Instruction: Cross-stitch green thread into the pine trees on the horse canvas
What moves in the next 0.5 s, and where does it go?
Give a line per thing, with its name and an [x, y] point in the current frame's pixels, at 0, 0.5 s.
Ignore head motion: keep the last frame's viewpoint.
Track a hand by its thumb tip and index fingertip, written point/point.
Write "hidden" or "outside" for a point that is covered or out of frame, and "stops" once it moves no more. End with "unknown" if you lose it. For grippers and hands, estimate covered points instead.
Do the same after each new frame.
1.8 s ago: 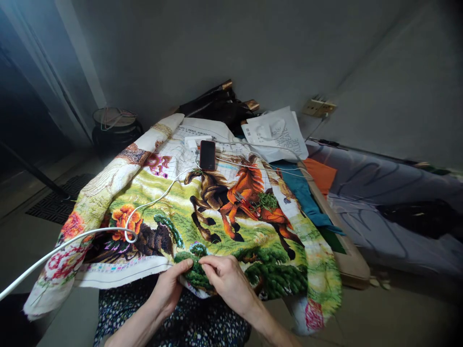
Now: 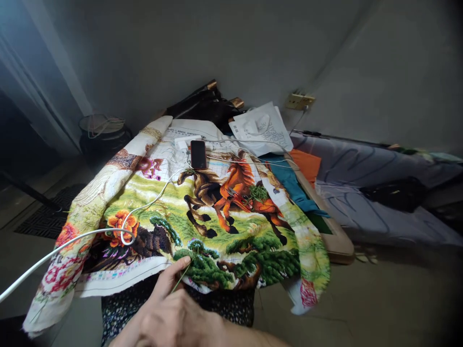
needle with green thread: [176, 284] [169, 308]
right hand: [155, 297]/[150, 305] [184, 278]/[176, 281]

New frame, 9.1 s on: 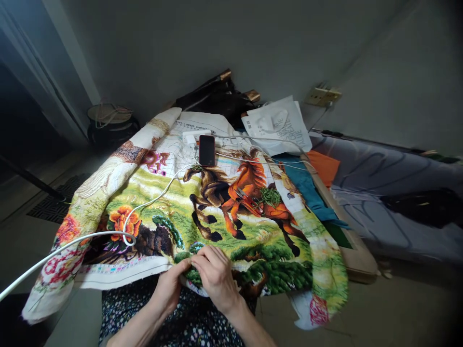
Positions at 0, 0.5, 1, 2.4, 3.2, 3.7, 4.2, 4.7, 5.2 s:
needle with green thread: [191, 259] [238, 245] [200, 259] [199, 258] [198, 257] [167, 296] [178, 279] [199, 258] [197, 258]
right hand: [196, 257]/[191, 263] [244, 234]/[243, 251] [204, 260]/[196, 264] [204, 258]/[199, 266] [207, 257]/[197, 262] [169, 301]/[163, 305] [184, 277]/[174, 278] [204, 261]/[194, 262] [202, 262]/[196, 267]

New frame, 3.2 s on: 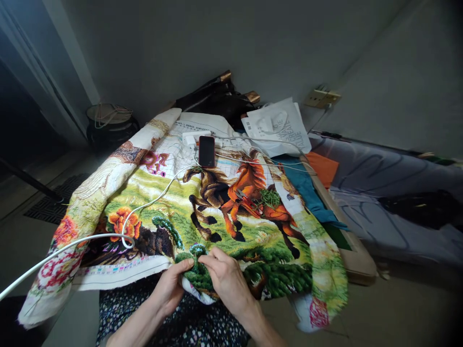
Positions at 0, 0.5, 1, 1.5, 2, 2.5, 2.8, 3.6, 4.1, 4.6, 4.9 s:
needle with green thread: [198, 259] [166, 299] [177, 282] [198, 260] [196, 260] [193, 265] [193, 264] [196, 255] [288, 250] [201, 262] [200, 261]
right hand: [207, 260]/[197, 265] [168, 304]/[162, 309] [183, 280]/[173, 281] [204, 264]/[193, 265] [201, 264]/[196, 269] [194, 264]/[195, 272] [195, 265]/[193, 274] [200, 259]/[194, 256] [292, 248]/[290, 258] [204, 266]/[197, 267] [204, 265]/[195, 266]

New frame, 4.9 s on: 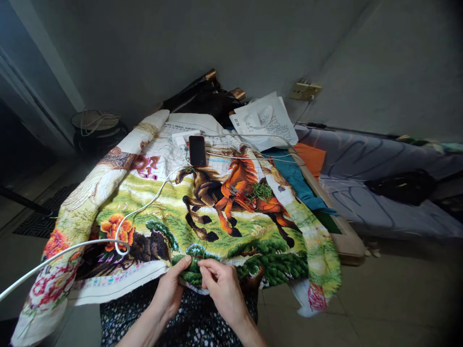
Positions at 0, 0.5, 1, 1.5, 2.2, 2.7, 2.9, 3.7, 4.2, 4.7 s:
needle with green thread: [198, 261] [196, 264] [195, 264] [193, 261] [195, 256] [277, 234] [237, 254] [198, 261] [196, 264] [195, 264]
right hand: [201, 265]/[193, 267] [196, 267]/[196, 276] [197, 268]/[193, 275] [196, 262]/[196, 269] [199, 255]/[195, 254] [270, 229]/[265, 234] [241, 242]/[239, 254] [202, 264]/[193, 268] [195, 267]/[195, 276] [193, 263]/[195, 274]

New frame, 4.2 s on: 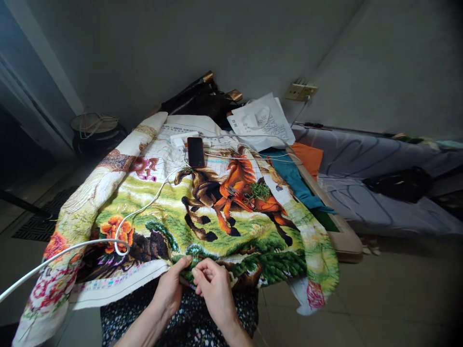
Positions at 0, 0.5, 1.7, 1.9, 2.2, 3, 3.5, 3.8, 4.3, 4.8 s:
needle with green thread: [195, 264] [195, 264] [195, 262] [198, 257] [195, 252] [199, 262] stops
right hand: [195, 267]/[195, 276] [193, 263]/[194, 274] [195, 265]/[195, 270] [199, 259]/[199, 256] [197, 251]/[195, 260] [203, 265]/[195, 268] [201, 264]/[196, 269] [197, 268]/[196, 275] stops

